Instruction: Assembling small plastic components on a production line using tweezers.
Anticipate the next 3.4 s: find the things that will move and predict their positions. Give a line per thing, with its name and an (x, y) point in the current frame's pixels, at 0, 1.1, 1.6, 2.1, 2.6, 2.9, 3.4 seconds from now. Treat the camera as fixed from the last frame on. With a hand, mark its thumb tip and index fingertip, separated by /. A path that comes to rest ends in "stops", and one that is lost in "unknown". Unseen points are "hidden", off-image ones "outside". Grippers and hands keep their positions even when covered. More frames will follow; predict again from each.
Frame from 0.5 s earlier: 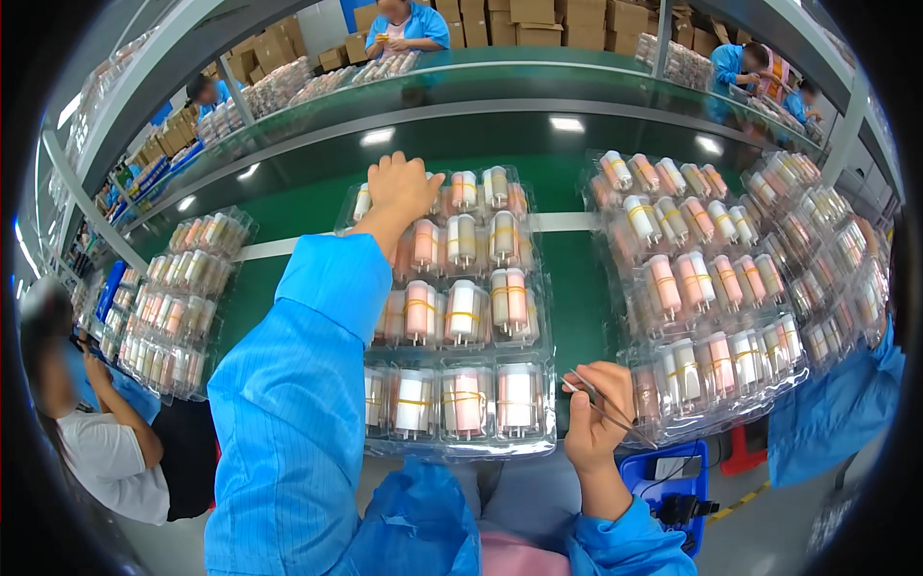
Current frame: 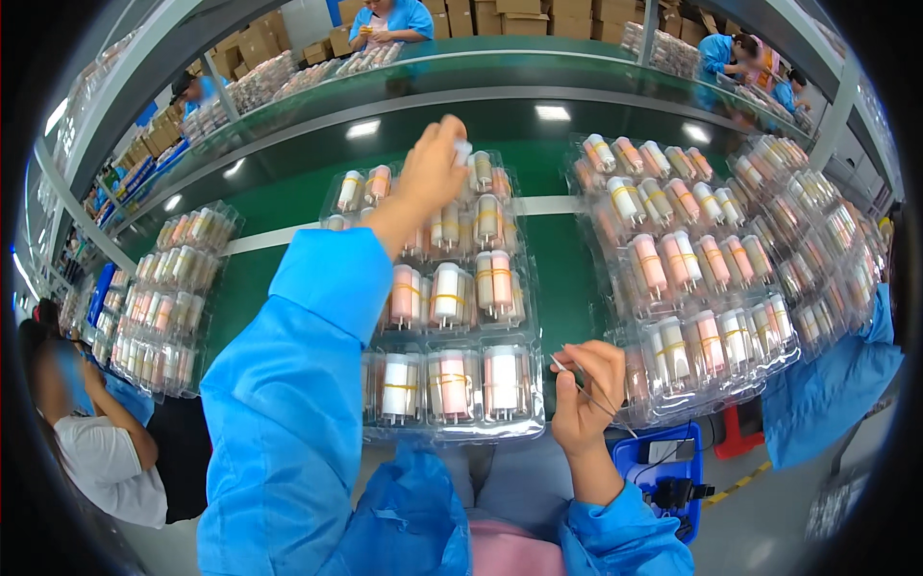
banded bundle of small plastic tubes: (460, 153) (470, 517) stops
metal tweezers: (594, 396) (525, 550) (508, 548) (508, 547) (509, 544) (513, 539) (518, 538)
left hand: (468, 171)/(460, 132) (495, 518)/(480, 508) (485, 513)/(472, 504) (483, 512)/(471, 504) stops
right hand: (563, 370)/(570, 347) (493, 561)/(491, 521) (453, 545)/(460, 524) (455, 540)/(462, 522) (456, 536)/(461, 520) (461, 530)/(465, 518) (461, 527)/(463, 516)

